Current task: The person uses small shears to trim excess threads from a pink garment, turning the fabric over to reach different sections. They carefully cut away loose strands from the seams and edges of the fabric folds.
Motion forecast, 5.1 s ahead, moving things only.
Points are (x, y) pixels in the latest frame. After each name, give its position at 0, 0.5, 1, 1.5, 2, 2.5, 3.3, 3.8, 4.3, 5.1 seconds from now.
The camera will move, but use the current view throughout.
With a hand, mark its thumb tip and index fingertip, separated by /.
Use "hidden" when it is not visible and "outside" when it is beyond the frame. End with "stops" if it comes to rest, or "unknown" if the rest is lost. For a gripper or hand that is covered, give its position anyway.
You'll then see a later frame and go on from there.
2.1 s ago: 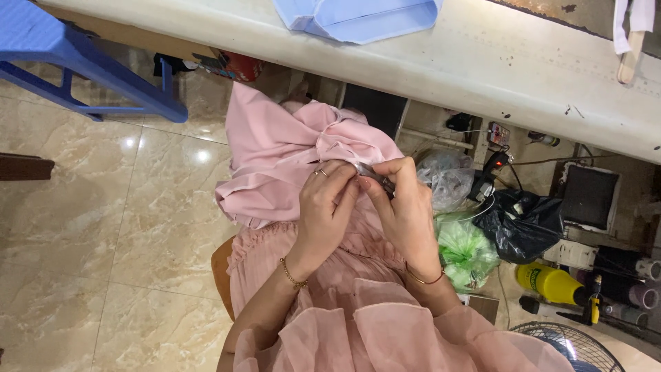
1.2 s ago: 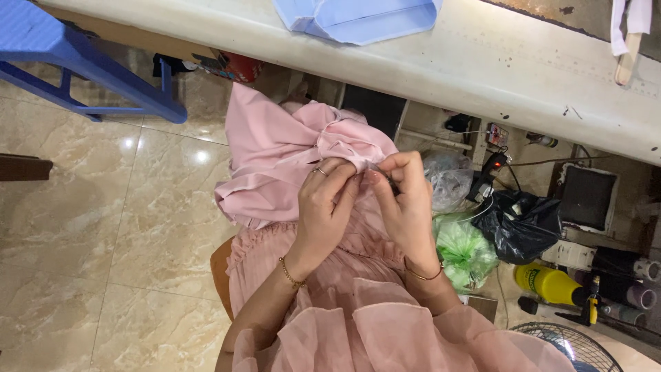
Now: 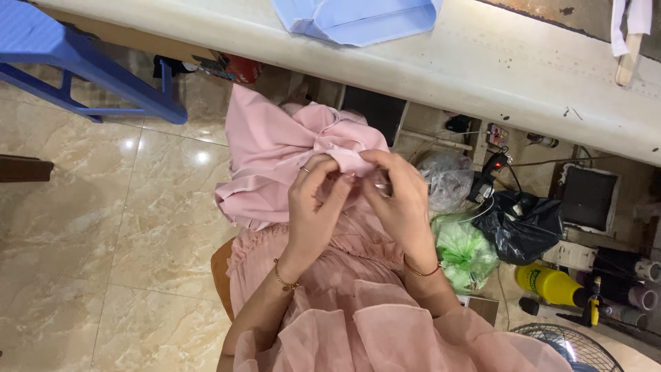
small metal thread snips: (383, 185) (408, 178) (402, 172) (401, 169) (400, 169) (398, 169) (384, 182) (386, 177) (401, 187) (399, 183)
left hand: (347, 173)/(349, 165) (346, 174)/(347, 168) (356, 180)/(356, 177) (343, 181)/(356, 171) (341, 180)/(356, 169) (368, 181)/(361, 165) (344, 166)/(346, 176) (328, 158)/(340, 167) (324, 157)/(339, 175) (334, 164)/(335, 176)
right hand: (366, 177)/(367, 154) (388, 163)/(387, 170) (384, 158)/(378, 168) (383, 155)/(376, 168) (383, 154)/(376, 167) (380, 157)/(372, 164) (361, 168)/(369, 163) (366, 163)/(367, 151) (373, 173)/(377, 162) (386, 181)/(374, 188)

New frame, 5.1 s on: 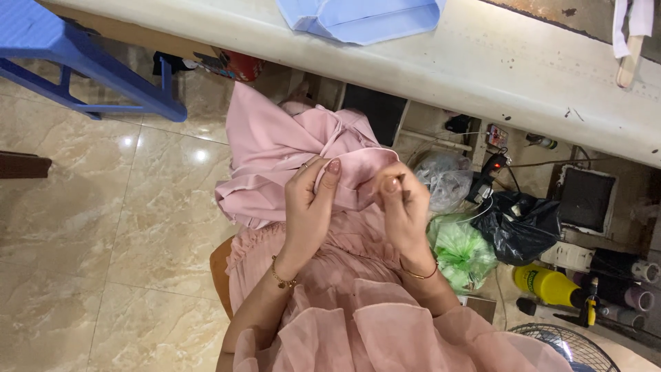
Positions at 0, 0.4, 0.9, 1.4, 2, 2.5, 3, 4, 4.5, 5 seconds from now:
small metal thread snips: (401, 184) (391, 177) (362, 184) (358, 184) (365, 184) (370, 195) (373, 195) (366, 193) (366, 192) (371, 191)
left hand: (337, 164)/(337, 176) (358, 179)/(357, 168) (323, 159)/(342, 164) (324, 159)/(343, 170) (333, 162)/(356, 168) (341, 167)/(352, 169) (342, 168)/(350, 165) (342, 165)/(346, 160) (341, 164)/(345, 161) (343, 166)/(350, 163)
right hand: (388, 181)/(376, 189) (372, 172)/(396, 143) (359, 184)/(352, 148) (353, 189)/(345, 148) (374, 172)/(364, 148) (366, 174)/(366, 162) (370, 172)/(367, 161) (371, 175)/(354, 162) (372, 173)/(353, 163) (385, 167)/(358, 161)

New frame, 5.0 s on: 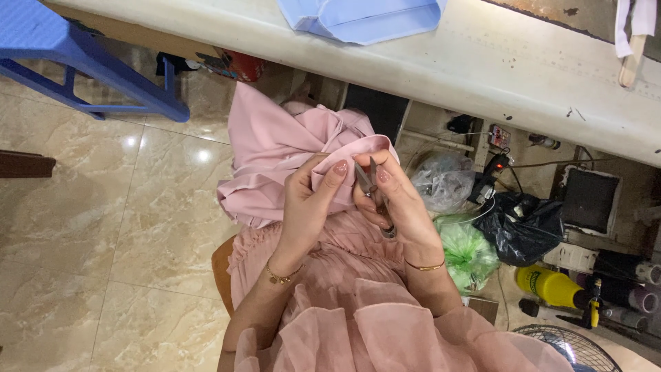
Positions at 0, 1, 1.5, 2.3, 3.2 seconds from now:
small metal thread snips: (371, 191) (372, 190) (383, 190) (399, 170) (378, 176)
right hand: (385, 167)/(358, 161) (383, 164)/(360, 160) (387, 163)/(368, 155) (395, 168)/(380, 151) (365, 181)/(374, 164)

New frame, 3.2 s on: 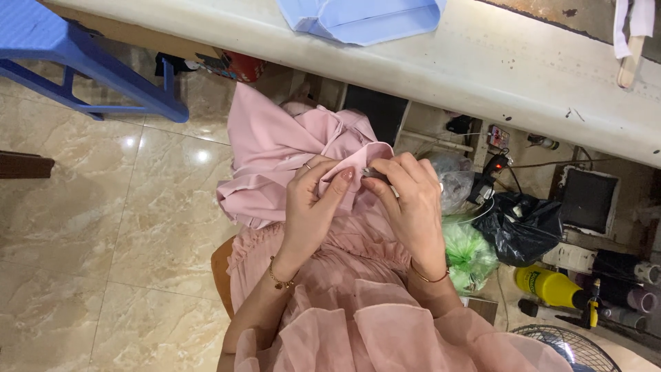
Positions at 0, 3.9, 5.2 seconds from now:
pink garment: (294, 156) (306, 167) (308, 153)
small metal thread snips: (378, 177) (398, 180) (422, 175)
right hand: (365, 181)/(373, 164) (372, 174)/(384, 167) (400, 165)/(425, 136)

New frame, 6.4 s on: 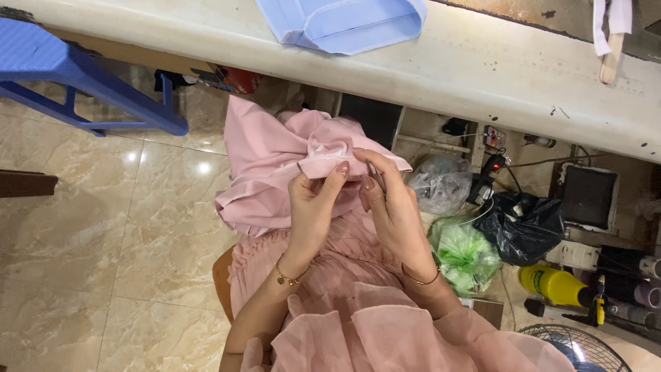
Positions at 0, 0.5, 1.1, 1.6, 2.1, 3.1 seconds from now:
small metal thread snips: (377, 180) (365, 182) (362, 182) (373, 184) (392, 183) (390, 182)
left hand: (342, 168)/(351, 162) (345, 172)/(351, 170) (346, 173)/(353, 172) (344, 173)/(352, 168) (353, 177)/(354, 168) (352, 182)/(359, 178)
right hand: (364, 180)/(360, 153) (359, 186)/(357, 156) (360, 186)/(359, 159) (367, 183)/(364, 157) (370, 172)/(375, 156) (364, 172)/(369, 166)

